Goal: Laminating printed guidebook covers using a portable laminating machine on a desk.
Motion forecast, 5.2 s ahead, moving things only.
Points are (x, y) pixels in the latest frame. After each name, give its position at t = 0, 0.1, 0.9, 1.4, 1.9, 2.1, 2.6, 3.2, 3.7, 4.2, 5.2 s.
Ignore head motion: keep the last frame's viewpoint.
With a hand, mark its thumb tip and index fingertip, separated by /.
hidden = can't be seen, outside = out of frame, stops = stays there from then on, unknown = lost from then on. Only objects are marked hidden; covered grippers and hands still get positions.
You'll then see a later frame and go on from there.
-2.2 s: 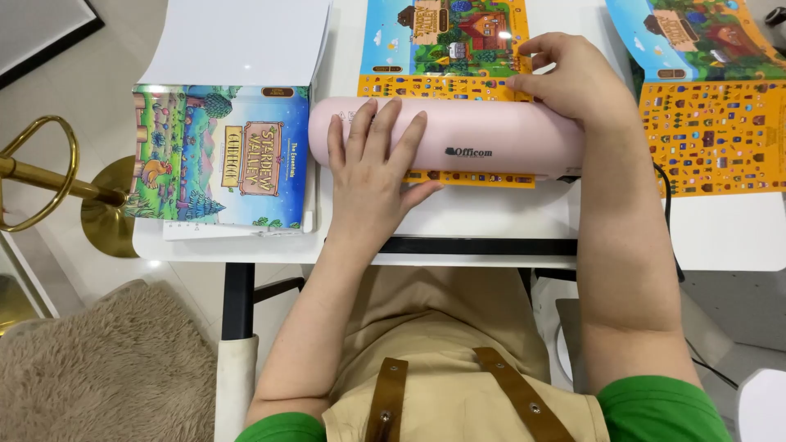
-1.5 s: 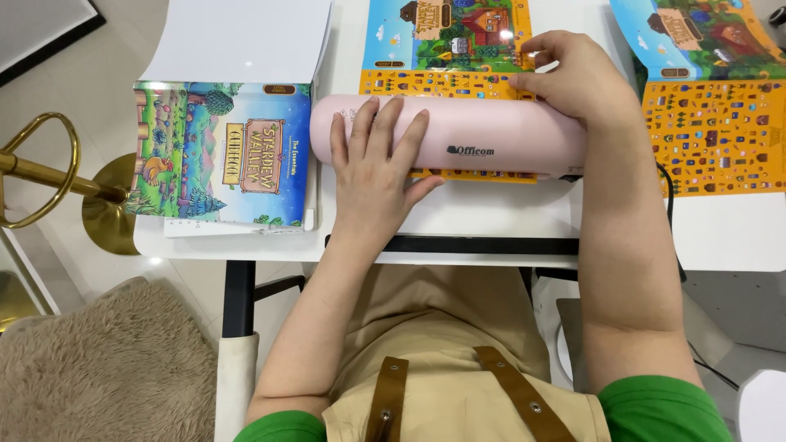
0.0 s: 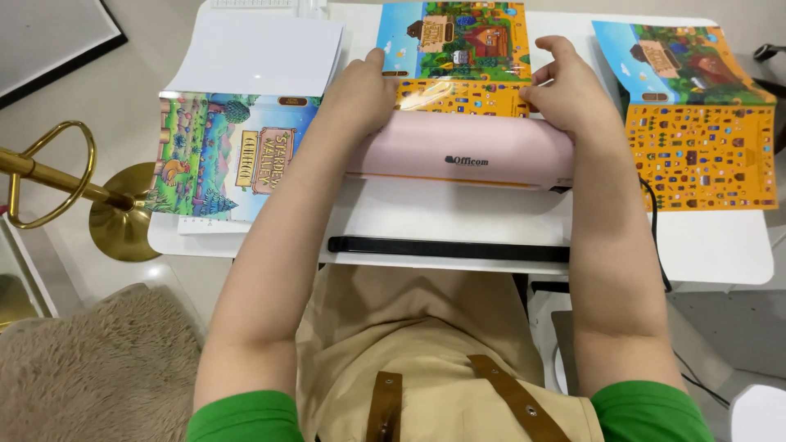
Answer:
orange and blue Stardew Valley guidebook cover: (454, 76) (457, 76) (454, 67) (455, 65) (463, 69) (463, 68) (460, 71) (466, 56) (462, 62) (466, 61) (454, 60)
left hand: (393, 78)/(379, 56) (387, 75)/(376, 70) (384, 78)/(391, 46) (389, 72)/(391, 51) (395, 69)/(387, 53) (390, 64)/(384, 55) (391, 63)/(383, 61) (385, 48)/(373, 31) (379, 44)/(380, 37) (381, 38)/(381, 30) (381, 43)/(376, 40)
right hand: (528, 90)/(539, 42) (532, 91)/(540, 42) (517, 95)/(522, 62) (527, 77)/(526, 57) (525, 77)/(531, 50) (528, 74)/(532, 55) (529, 73)/(534, 61) (532, 61)/(536, 41) (540, 54)/(535, 48) (538, 53)/(541, 50) (525, 59)/(534, 42)

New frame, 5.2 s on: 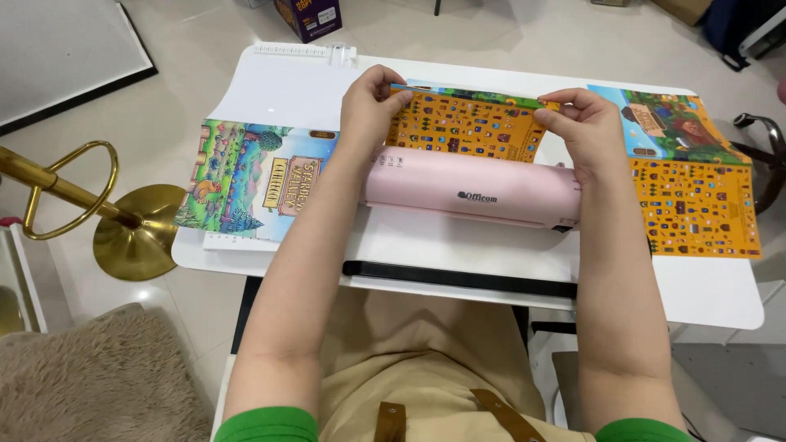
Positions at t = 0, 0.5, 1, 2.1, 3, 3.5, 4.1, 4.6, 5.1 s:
orange and blue Stardew Valley guidebook cover: (472, 110) (472, 100) (472, 100) (478, 104) (500, 80) (542, 43) (520, 188) (494, 224) (487, 228)
left hand: (408, 93)/(404, 89) (411, 85)/(410, 71) (408, 87)/(408, 73) (408, 85)/(407, 79) (418, 99)/(392, 67) (462, 82)/(456, 65) (434, 191)/(432, 162) (403, 187)/(409, 204) (396, 186)/(402, 199)
right hand: (534, 113)/(542, 100) (539, 112)/(547, 98) (542, 104)/(547, 96) (535, 108)/(544, 93) (562, 87)/(582, 61) (496, 182)/(482, 169) (589, 233)/(638, 160) (519, 265)/(580, 198) (515, 263)/(580, 189)

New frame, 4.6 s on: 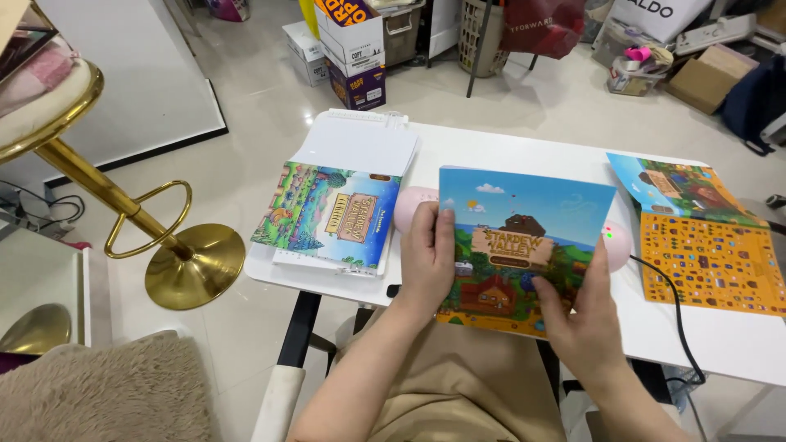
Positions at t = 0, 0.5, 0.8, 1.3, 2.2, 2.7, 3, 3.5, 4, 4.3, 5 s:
orange and blue Stardew Valley guidebook cover: (518, 249) (512, 253) (488, 255) (447, 244) (501, 285) (428, 273) (442, 254) (522, 261) (506, 247) (539, 261) (523, 238)
left hand: (446, 213)/(449, 229) (440, 215)/(443, 227) (436, 215)/(441, 217) (423, 222)/(433, 230) (431, 220)/(456, 230) (448, 234)/(446, 258) (439, 243)/(443, 270) (447, 249)/(477, 264) (440, 245)/(457, 280) (451, 250)/(469, 270) (465, 254)/(459, 262)
right hand: (540, 289)/(590, 233) (537, 286)/(590, 225) (509, 309)/(550, 255) (399, 334)/(374, 287) (558, 296)/(550, 284) (524, 268)/(513, 266) (561, 262)/(553, 266) (570, 268)/(564, 272) (558, 254)/(550, 258) (555, 256)/(567, 253) (646, 268)/(619, 223)

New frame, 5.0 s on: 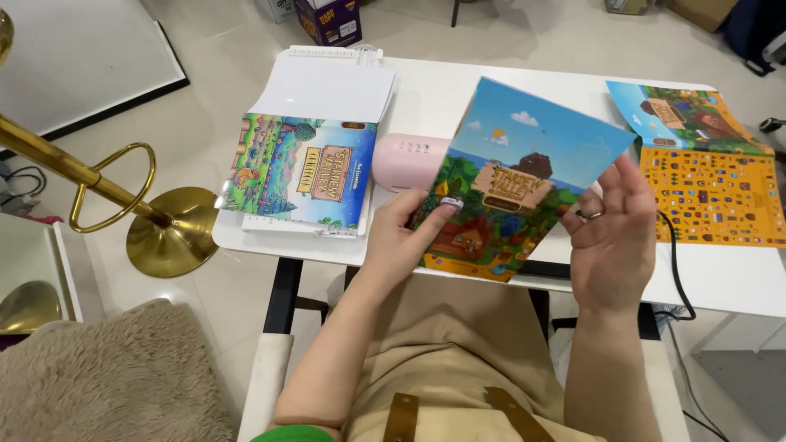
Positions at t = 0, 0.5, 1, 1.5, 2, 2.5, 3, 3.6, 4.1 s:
orange and blue Stardew Valley guidebook cover: (516, 184) (520, 185) (507, 201) (552, 153) (555, 144) (513, 133) (544, 146) (335, 79) (313, 135)
left hand: (451, 207)/(445, 215) (452, 216)/(444, 213) (435, 213)/(444, 216) (445, 228)/(451, 238) (434, 210)/(426, 219) (421, 183)/(409, 167) (386, 181)/(378, 163) (240, 84)/(241, 86) (249, 112)/(237, 120)
right hand: (654, 210)/(623, 159) (566, 190)/(570, 185) (569, 183)/(590, 149) (612, 190)/(651, 171) (600, 201)/(655, 183) (574, 203)/(622, 179) (625, 185)/(641, 214) (599, 192)/(595, 169) (709, 197)/(757, 199)

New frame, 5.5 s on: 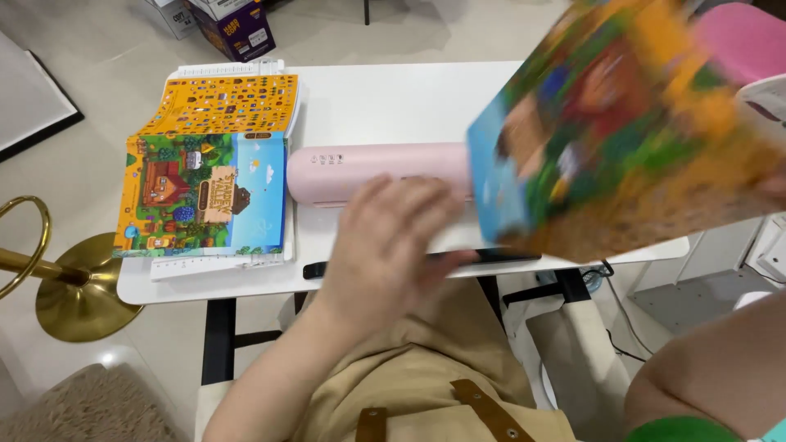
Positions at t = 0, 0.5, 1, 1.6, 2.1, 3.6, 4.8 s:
orange and blue Stardew Valley guidebook cover: hidden (534, 321) (442, 250) (427, 265) (417, 295) (411, 274) (409, 268)
left hand: (474, 250)/(460, 200) (469, 336)/(502, 320) (360, 258)/(352, 239) (363, 267)/(339, 231) (353, 316)/(343, 266) (349, 291)/(343, 268) (350, 284)/(339, 261)

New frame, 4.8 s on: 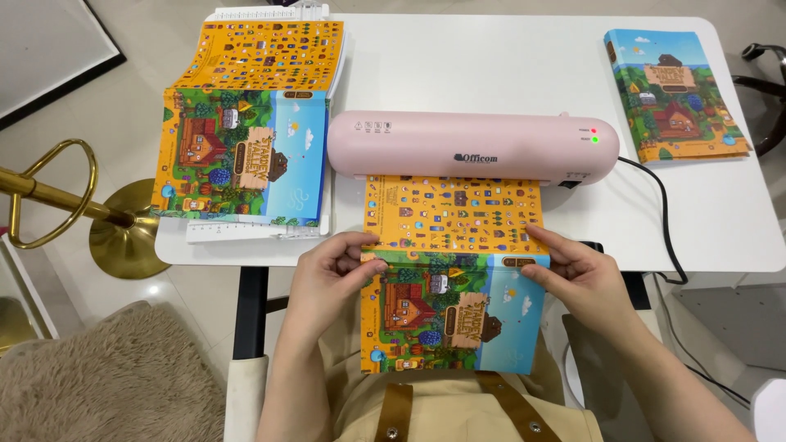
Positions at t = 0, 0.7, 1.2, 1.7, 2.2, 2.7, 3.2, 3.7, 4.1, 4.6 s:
orange and blue Stardew Valley guidebook cover: (452, 262) (462, 250) (468, 276) (448, 276) (477, 294) (477, 294) (477, 294) (443, 257) (443, 250) (443, 249)
left hand: (383, 267)/(373, 241) (345, 226)/(370, 211) (386, 258)/(414, 206) (375, 272)/(421, 238) (520, 66)/(518, 64) (491, 73)/(492, 70) (413, 171)/(413, 115) (426, 222)/(423, 119) (434, 237)/(437, 161) (389, 261)/(368, 204)
right hand: (525, 272)/(527, 224) (571, 255)/(558, 228) (560, 255)/(541, 236) (558, 292)/(523, 262) (298, 408)/(253, 329) (241, 368)/(300, 339) (533, 95)/(538, 84) (465, 110)/(467, 120) (467, 113)/(470, 123) (465, 120)/(468, 122)

